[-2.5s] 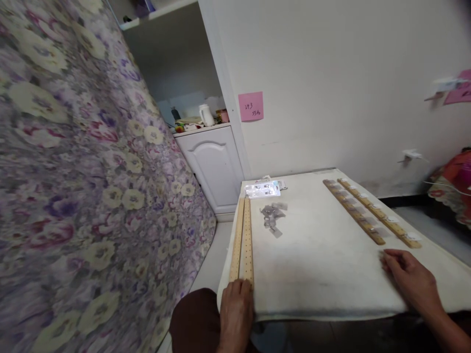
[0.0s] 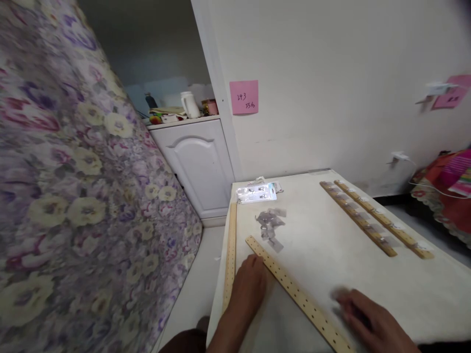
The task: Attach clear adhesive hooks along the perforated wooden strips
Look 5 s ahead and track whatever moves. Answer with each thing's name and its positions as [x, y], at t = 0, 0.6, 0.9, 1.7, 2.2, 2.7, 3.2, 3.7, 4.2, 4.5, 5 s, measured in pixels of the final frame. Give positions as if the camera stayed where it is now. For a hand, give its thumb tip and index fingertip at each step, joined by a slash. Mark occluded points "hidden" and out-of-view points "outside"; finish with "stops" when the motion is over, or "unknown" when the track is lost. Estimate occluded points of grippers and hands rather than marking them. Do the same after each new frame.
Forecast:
perforated wooden strip: [291, 289] [277, 274] stops
clear adhesive hook: hidden hidden hidden hidden [272, 230] [253, 237] [254, 240] [250, 240] [255, 242] [252, 240] [252, 239]
left hand: [262, 273]/[267, 264] [246, 244]/[250, 239] [245, 244]/[250, 240] [246, 246]/[251, 240] [245, 244]/[251, 238] [252, 243]/[253, 246] [253, 243]/[251, 247] [251, 240]/[250, 244] [251, 246]/[253, 246] [240, 246]/[244, 243] [247, 247]/[250, 248]
right hand: [345, 317]/[339, 314] [273, 239]/[272, 235] [271, 236]/[269, 239] [272, 235]/[271, 232] [274, 232]/[273, 229] [255, 236]/[257, 237] [259, 237]/[260, 239] [256, 243]/[256, 243] [260, 240]/[259, 238] [257, 236]/[255, 234] [258, 236]/[255, 233]

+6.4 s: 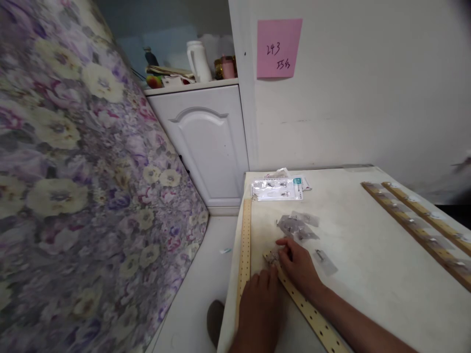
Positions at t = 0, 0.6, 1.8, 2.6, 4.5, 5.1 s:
left hand: [264, 290]/[274, 267] [266, 288]/[274, 266] [264, 289]/[274, 266] [266, 288]/[274, 270] [271, 290]/[277, 283] [275, 289]/[282, 281]
right hand: [283, 252]/[277, 245] [283, 251]/[277, 245] [282, 250]/[277, 241] [281, 252]/[273, 249] outside [324, 266]/[327, 258]

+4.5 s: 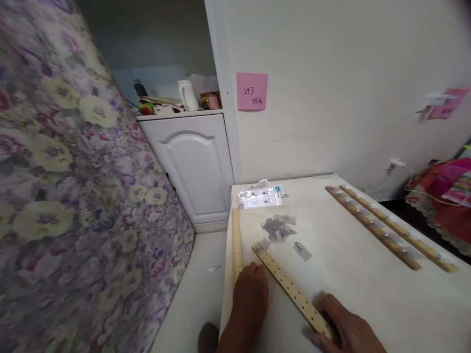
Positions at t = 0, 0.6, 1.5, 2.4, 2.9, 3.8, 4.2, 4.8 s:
clear adhesive hook: [302, 251] [301, 250] [272, 256] stops
left hand: [263, 280]/[267, 275] [266, 279]/[271, 273] [263, 283]/[268, 271] [261, 289]/[269, 268] stops
right hand: [319, 332]/[319, 322] [303, 255]/[305, 249] [276, 251]/[276, 252] [275, 253]/[275, 254] stops

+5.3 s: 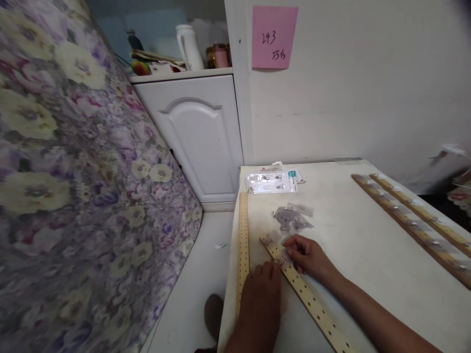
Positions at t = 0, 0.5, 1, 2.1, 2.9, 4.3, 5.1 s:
clear adhesive hook: [283, 254] [286, 253] [285, 254] [278, 245] stops
left hand: [269, 283]/[278, 264] [267, 284]/[278, 262] [269, 282]/[278, 262] [260, 272]/[265, 261] [264, 274]/[269, 266] [285, 265]/[283, 257] [282, 272]/[278, 259]
right hand: [287, 250]/[286, 248] [296, 248]/[291, 243] [293, 263]/[288, 259] [332, 340]/[322, 313] [317, 287]/[315, 286] [303, 268]/[288, 264] [302, 265]/[290, 258]

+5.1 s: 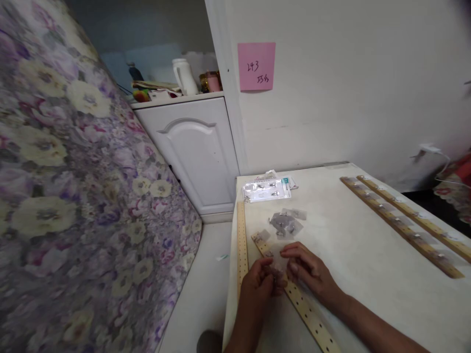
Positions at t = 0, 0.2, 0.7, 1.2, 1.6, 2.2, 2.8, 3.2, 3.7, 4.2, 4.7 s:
left hand: [278, 273]/[274, 263] [279, 280]/[279, 269] [268, 281]/[271, 269] [270, 309]/[282, 283] [271, 309]/[282, 282] [273, 309]/[283, 284] stops

